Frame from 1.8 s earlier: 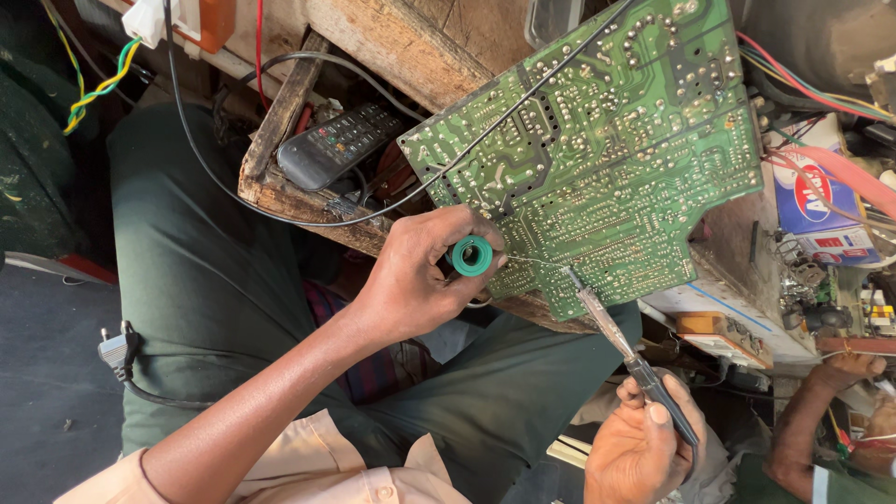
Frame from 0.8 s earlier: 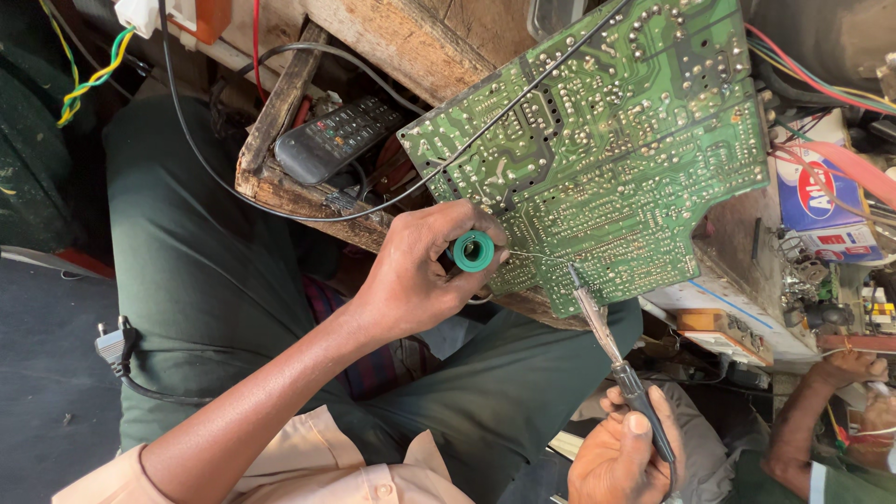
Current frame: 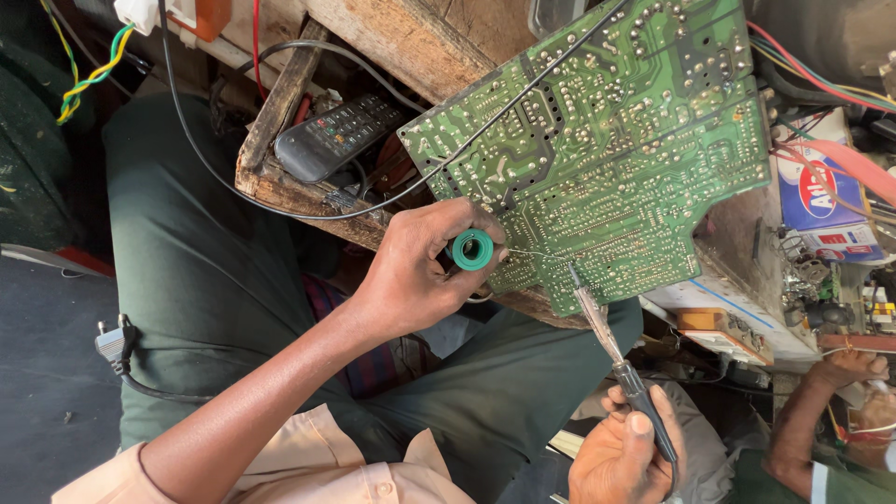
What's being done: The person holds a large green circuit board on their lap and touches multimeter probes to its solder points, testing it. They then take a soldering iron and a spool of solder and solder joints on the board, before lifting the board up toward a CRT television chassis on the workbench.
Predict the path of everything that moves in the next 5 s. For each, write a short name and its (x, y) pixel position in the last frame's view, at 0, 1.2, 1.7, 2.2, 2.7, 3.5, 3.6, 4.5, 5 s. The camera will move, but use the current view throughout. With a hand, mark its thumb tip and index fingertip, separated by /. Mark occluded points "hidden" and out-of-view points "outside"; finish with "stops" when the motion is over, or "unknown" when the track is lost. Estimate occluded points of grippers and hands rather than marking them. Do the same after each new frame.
right hand: (641, 419)/(648, 392) (642, 419)/(650, 392) (644, 421)/(648, 394) (639, 422)/(647, 393) (619, 425)/(622, 413) (619, 425)/(634, 398) stops

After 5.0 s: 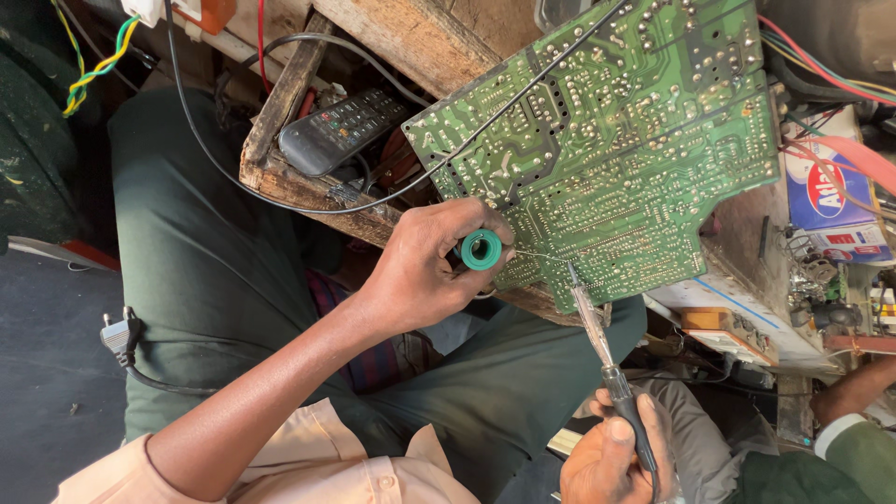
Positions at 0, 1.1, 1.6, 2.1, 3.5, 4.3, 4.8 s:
right hand: (627, 422)/(642, 394) (606, 424)/(628, 393) stops

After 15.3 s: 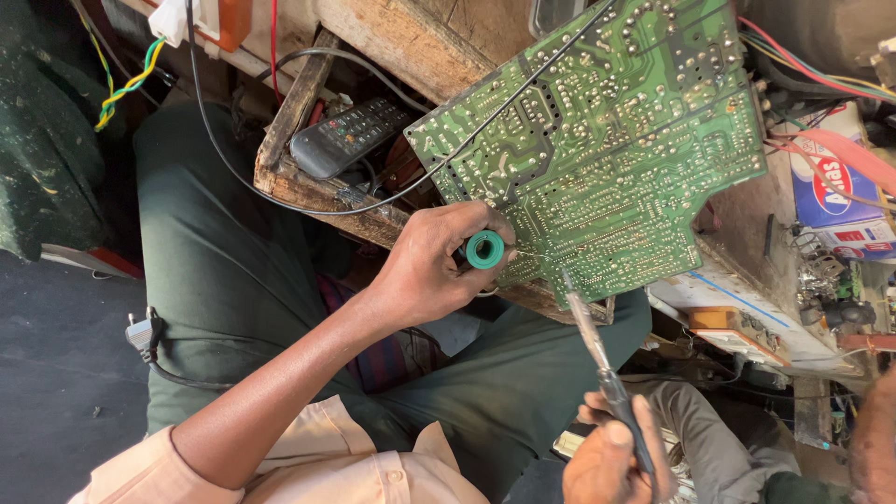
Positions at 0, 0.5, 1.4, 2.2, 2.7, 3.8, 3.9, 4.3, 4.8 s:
green spool of solder wire: (484, 251) (475, 249) (468, 269) (467, 282) stops
black-handled soldering iron: (606, 374) (746, 354) (699, 385) (595, 365) (583, 366) stops
left hand: (507, 262)/(505, 238) (510, 255)/(497, 241) (502, 275)/(488, 260) (478, 291)/(482, 270) stops
right hand: (619, 430)/(634, 401) (741, 402)/(772, 382) (719, 448)/(736, 433) (610, 413)/(624, 381) (591, 409)/(603, 380) stops

